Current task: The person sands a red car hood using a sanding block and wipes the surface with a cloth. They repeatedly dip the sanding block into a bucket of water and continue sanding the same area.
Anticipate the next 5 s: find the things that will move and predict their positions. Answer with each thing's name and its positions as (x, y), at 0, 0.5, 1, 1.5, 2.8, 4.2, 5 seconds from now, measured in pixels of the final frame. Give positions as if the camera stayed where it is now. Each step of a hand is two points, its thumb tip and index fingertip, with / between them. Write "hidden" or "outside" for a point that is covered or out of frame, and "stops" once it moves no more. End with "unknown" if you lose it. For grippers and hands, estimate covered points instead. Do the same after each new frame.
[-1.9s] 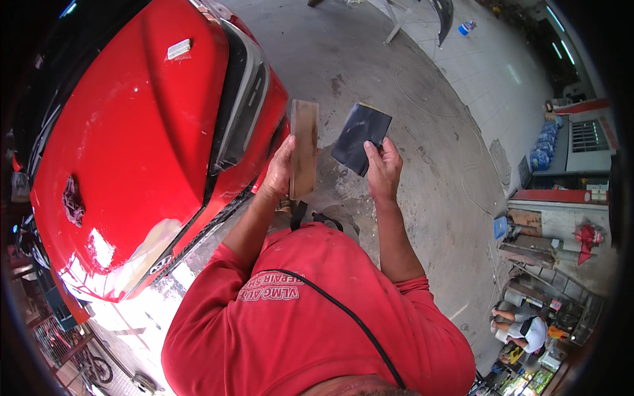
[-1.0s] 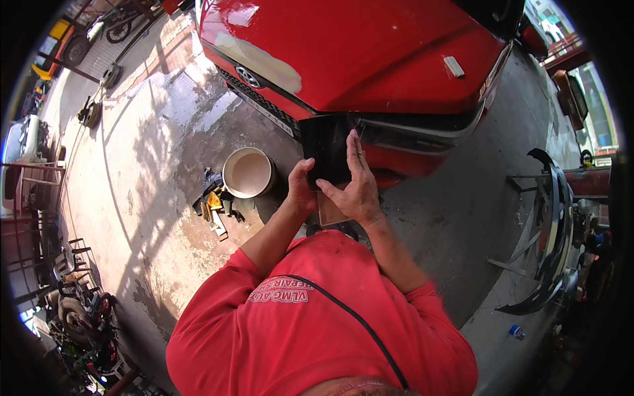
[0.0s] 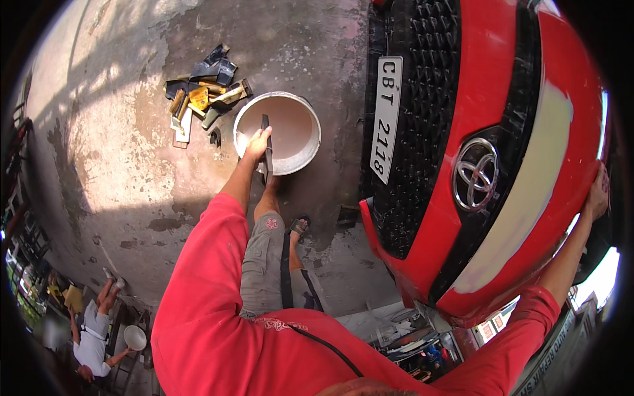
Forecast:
wooden sanding block: (266, 150) (271, 167) (267, 160) (263, 153) (461, 240) (486, 56) (492, 58)
black sandpaper sheet: (266, 142) (270, 157) (265, 156) (260, 154) (467, 231) (488, 48) (494, 52)
purple cloth: (505, 160) (341, 145) (300, 127) (283, 137) (551, 221) (558, 194) (558, 196)
left hand: (270, 127)/(261, 131) (275, 145)/(270, 145) (266, 125)/(259, 126) (255, 132)/(257, 129) (480, 231)/(493, 205) (518, 44)/outside (527, 46)/(500, 3)
right hand: (600, 161)/(602, 165) (342, 154)/(354, 143) (282, 142)/(284, 134) (270, 146)/(274, 139) (528, 207)/(558, 191) (525, 195)/(561, 165) unknown

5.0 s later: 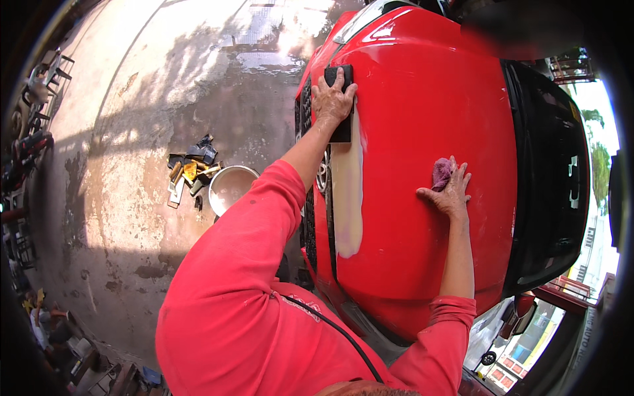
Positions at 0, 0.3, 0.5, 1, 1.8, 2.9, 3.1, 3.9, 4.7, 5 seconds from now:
wooden sanding block: (340, 107) (359, 165) (338, 117) (345, 146) (339, 103) (363, 151) (365, 157) (365, 174) (325, 121) (311, 102)
black sandpaper sheet: (340, 103) (364, 158) (336, 112) (346, 139) (339, 98) (365, 145) (369, 151) (369, 169) (325, 115) (313, 97)
purple cloth: (445, 177) (447, 179) (442, 171) (443, 175) (442, 171) (452, 183) (452, 182) (448, 180) (433, 160) (431, 156)
left hand: (357, 87)/(340, 71) (380, 163)/(383, 136) (355, 96)/(337, 78) (364, 129)/(349, 104) (357, 82)/(340, 63) (380, 137)/(372, 110) (385, 155)/(385, 125) (382, 162)/(380, 133) (344, 98)/(327, 80) (333, 71)/(313, 58)

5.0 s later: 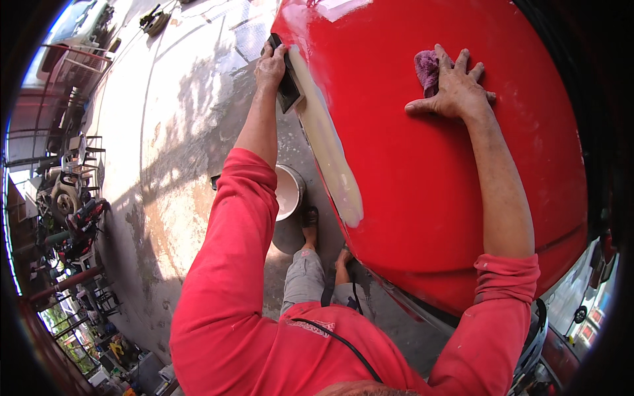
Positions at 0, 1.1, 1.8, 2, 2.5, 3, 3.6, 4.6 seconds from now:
wooden sanding block: (284, 77) (354, 186) (323, 171) (361, 193) (365, 176) (366, 158) (340, 95) (307, 87)
black sandpaper sheet: (283, 72) (352, 181) (321, 167) (360, 188) (365, 169) (367, 150) (339, 89) (305, 83)
purple cloth: (427, 70) (436, 67) (429, 62) (433, 69) (439, 71) (444, 75) (452, 81) (447, 81)
left hand: (282, 40)/(266, 39) (368, 165)/(342, 141) (340, 154)/(316, 133) (377, 179)/(355, 150) (376, 158)/(357, 129) (378, 138)/(359, 106) (342, 74)/(322, 55) (315, 66)/(294, 56)
right hand: (408, 110)/(440, 46) (418, 103)/(447, 43) (414, 100)/(441, 39) (416, 105)/(444, 43) (420, 111)/(448, 47) (426, 118)/(453, 51) (431, 124)/(457, 55) (433, 129)/(455, 58)

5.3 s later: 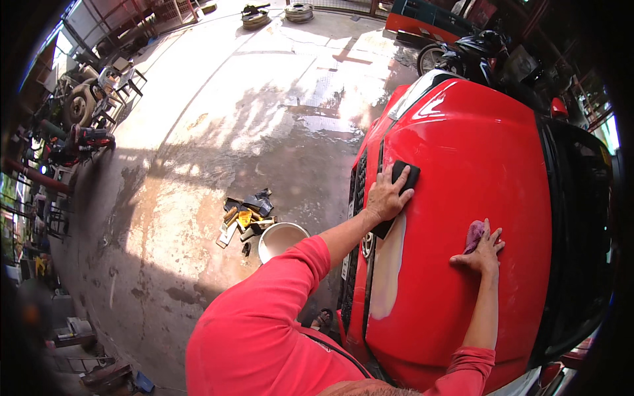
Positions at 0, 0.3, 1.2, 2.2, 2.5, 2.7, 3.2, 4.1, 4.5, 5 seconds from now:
wooden sanding block: (393, 202) (391, 225) (384, 223) (376, 216) (375, 197) (371, 188) (371, 170) (370, 182) (388, 187) (369, 184)
black sandpaper sheet: (395, 197) (396, 219) (387, 218) (380, 210) (377, 193) (373, 184) (371, 166) (370, 179) (389, 183) (369, 180)
left hand: (406, 189)/(400, 163) (406, 218)/(410, 192) (401, 210)/(399, 183) (394, 210)/(393, 184) (392, 188)/(386, 164) (390, 179)/(384, 156) (390, 159)/(378, 140) (388, 171)/(376, 152) (407, 175)/(398, 153) (386, 172)/(375, 152)

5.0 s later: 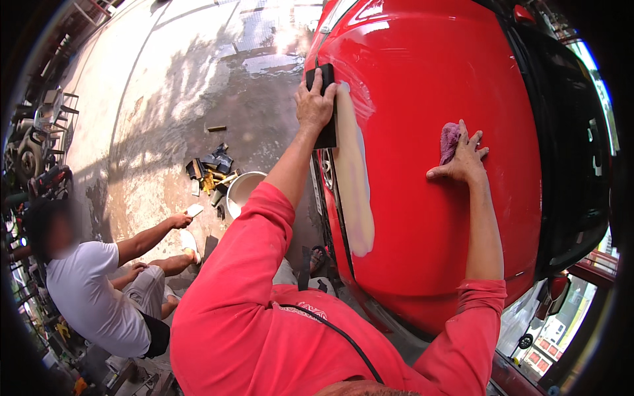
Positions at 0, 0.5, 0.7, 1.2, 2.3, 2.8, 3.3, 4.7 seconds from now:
wooden sanding block: (323, 109) (315, 129) (374, 197) (383, 253) (343, 212) (343, 177) (333, 122) (253, 208)
black sandpaper sheet: (322, 105) (314, 124) (375, 191) (385, 246) (344, 207) (344, 171) (335, 116) (253, 196)
purple cloth: (450, 141) (441, 134) (450, 141) (462, 186) (461, 181) (461, 186) (462, 188) (463, 197)
left hand: (340, 93)/(323, 74) (337, 108)/(316, 92) (388, 173)/(372, 145) (399, 236)/(393, 210) (363, 207)/(354, 182) (359, 167)/(350, 140) (353, 109)/(341, 85) (247, 188)/(259, 190)
right hand: (427, 176)/(461, 119) (423, 167)/(457, 112) (427, 165)/(461, 115) (441, 210)/(470, 153) (443, 205)/(471, 148) (439, 210)/(467, 150) (432, 210)/(482, 172) (320, 133)/(337, 94)

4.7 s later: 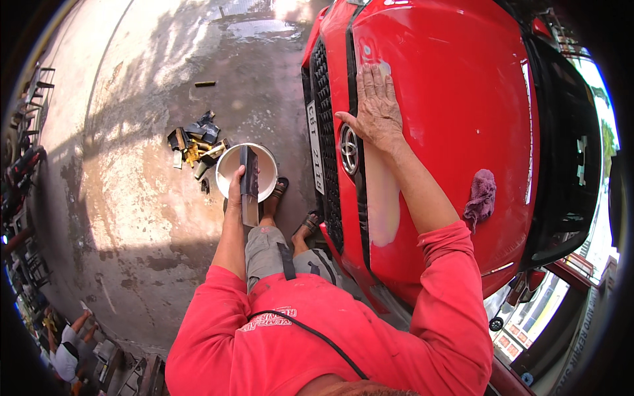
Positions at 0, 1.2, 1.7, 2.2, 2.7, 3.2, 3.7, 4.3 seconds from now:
wooden sanding block: (250, 187) (366, 157) (366, 140) (366, 131) (370, 135) (358, 109) (347, 83) (353, 91)
black sandpaper sheet: (250, 173) (370, 147) (371, 131) (370, 122) (377, 129) (363, 100) (348, 76) (352, 86)
purple cloth: (481, 197) (469, 93) (467, 91) (467, 91) stops
left hand: (243, 165)/(256, 167) (388, 145)/(385, 112) (388, 134)/(386, 102) (388, 115)/(382, 85) (387, 134)/(393, 101) (378, 104)/(373, 74) (367, 70)/(350, 47) (369, 73)/(348, 54)
right hand: (338, 110)/(363, 70) (446, 96)/(470, 81) stops

